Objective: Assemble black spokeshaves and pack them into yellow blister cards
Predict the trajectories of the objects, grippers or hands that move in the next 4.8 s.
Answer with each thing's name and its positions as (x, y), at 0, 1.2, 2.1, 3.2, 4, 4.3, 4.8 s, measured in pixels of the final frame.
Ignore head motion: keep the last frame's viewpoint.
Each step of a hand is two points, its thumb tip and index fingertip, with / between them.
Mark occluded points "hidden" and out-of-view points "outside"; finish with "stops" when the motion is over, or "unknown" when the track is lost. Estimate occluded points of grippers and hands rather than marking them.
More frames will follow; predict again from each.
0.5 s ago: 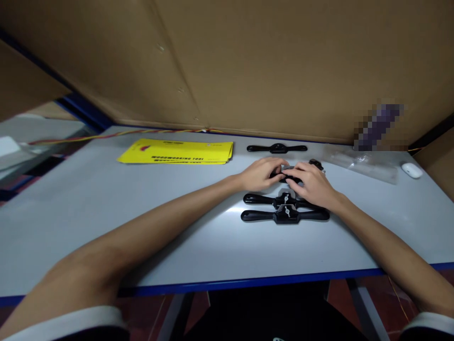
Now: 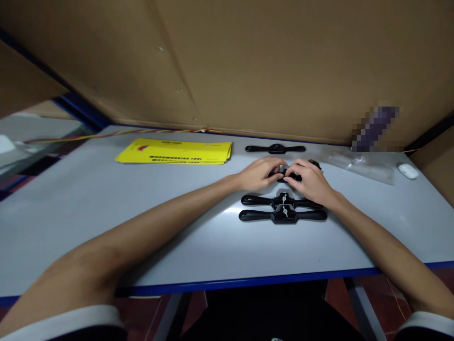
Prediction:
black spokeshave: (285, 177) (284, 177) (285, 176) (286, 176) (287, 174) (279, 167) (278, 158)
slotted steel blade: (284, 169) hidden hidden hidden (288, 166) (279, 161) hidden
silver wing screw: (284, 175) hidden hidden hidden (323, 168) (321, 169) hidden
left hand: (281, 174)/(284, 171) (285, 174)/(277, 174) (283, 174)/(284, 172) (282, 173)/(285, 170) (280, 174)/(280, 170) (272, 166)/(271, 164) (270, 159)/(269, 157)
right hand: (287, 177)/(284, 177) (290, 176)/(275, 181) (290, 174)/(276, 177) (293, 172)/(280, 174) (323, 167)/(321, 167) (322, 166)/(321, 170) (317, 170)/(312, 166)

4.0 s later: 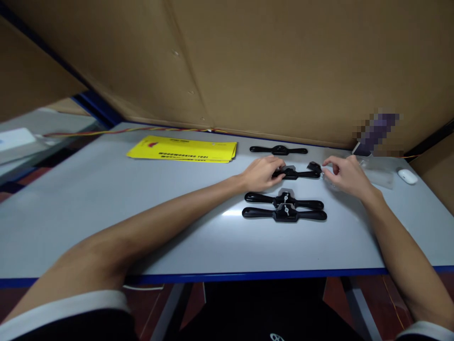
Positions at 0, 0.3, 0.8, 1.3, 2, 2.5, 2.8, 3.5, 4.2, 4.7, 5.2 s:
black spokeshave: (289, 174) (282, 168) (281, 159) stops
slotted steel blade: (290, 168) (281, 162) hidden hidden hidden (288, 157) (291, 168) (291, 172) stops
black cap plate: (314, 167) (314, 167) (316, 168) (310, 171) (309, 173) (310, 176) (310, 177) (311, 177) (317, 183) stops
left hand: (282, 174)/(281, 171) (274, 167)/(273, 165) (272, 160)/(271, 158) (272, 159)/(272, 157) (273, 158)/(273, 157) (283, 162)/(279, 163) (285, 170)/(281, 172) (286, 175)/(283, 174) (287, 174)/(275, 176) stops
right hand: (323, 169)/(322, 169) (323, 169)/(322, 172) (318, 172)/(313, 168) (311, 173)/(307, 174) (312, 175)/(305, 174) (316, 178)/(305, 176) (310, 179)/(303, 175) (301, 176)/(300, 176) (322, 184)/(330, 192) (320, 186)/(320, 182) (318, 182)/(320, 182)

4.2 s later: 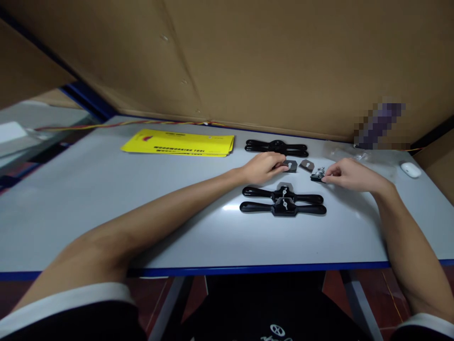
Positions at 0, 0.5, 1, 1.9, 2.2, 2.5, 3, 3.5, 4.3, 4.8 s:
slotted steel blade: (291, 166) (291, 166) (291, 166) (292, 167) (293, 169) (307, 165) stops
left hand: (287, 168)/(275, 170) (287, 168)/(275, 170) (287, 168)/(275, 170) (284, 168)/(277, 171) (286, 169)/(282, 173) (287, 168)/(291, 162) (290, 186)/(272, 182) (289, 183)/(277, 184) (289, 181)/(279, 185) (289, 175)/(280, 179)
right hand: (323, 178)/(331, 186) (321, 181)/(321, 176) (318, 177)/(321, 176) (318, 168)/(313, 168) (300, 171)/(297, 173) (312, 163)/(312, 169) (314, 165)/(315, 169) (308, 171)/(305, 168) (256, 324)/(232, 336) unknown

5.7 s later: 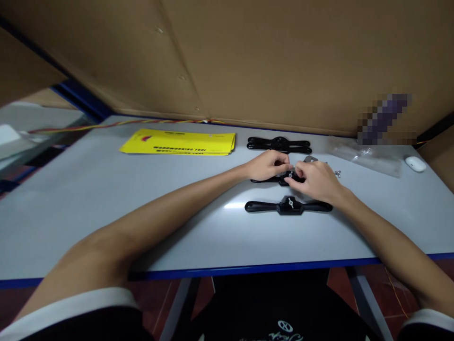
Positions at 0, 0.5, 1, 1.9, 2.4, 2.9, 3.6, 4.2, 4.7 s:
left hand: (293, 169)/(283, 173) (288, 172)/(280, 176) (289, 172)/(280, 176) (289, 172)/(278, 174) (290, 168)/(280, 175) (285, 171)/(279, 176) (286, 175)/(282, 176) (288, 174)/(281, 176) (290, 173)/(283, 176)
right hand: (290, 179)/(299, 180) (290, 181)/(297, 182) (290, 180)/(296, 182) (291, 181)/(290, 177) (291, 181)/(290, 181) (299, 179)/(291, 183) (297, 176)/(295, 179) (295, 185)/(290, 187) (300, 180)/(293, 179)

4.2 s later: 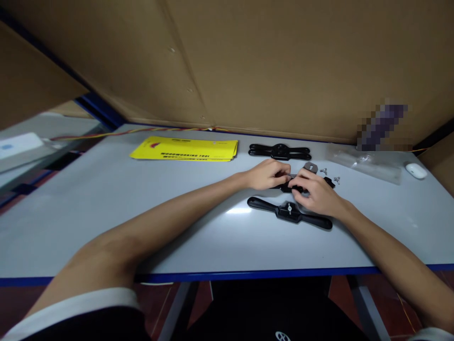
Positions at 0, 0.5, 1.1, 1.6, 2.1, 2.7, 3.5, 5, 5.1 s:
right hand: (294, 190)/(289, 192) (299, 185)/(293, 184) (298, 189)/(293, 191) (297, 187)/(287, 182) (298, 189)/(296, 194) (299, 185)/(295, 184) (294, 191)/(287, 188) (299, 185)/(295, 185) (299, 185)/(294, 184)

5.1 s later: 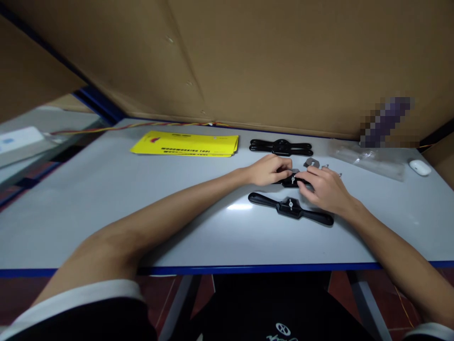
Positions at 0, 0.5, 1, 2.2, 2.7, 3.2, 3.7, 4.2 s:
silver wing screw: (294, 178) (292, 178) (295, 174) (330, 167) hidden hidden hidden hidden
right hand: (300, 181)/(296, 180) (294, 181)/(291, 178) (301, 175)/(296, 176) (331, 163)/(334, 166) (327, 166)/(323, 168) (338, 171)/(332, 174) (309, 181)/(303, 178) (306, 181)/(300, 180)

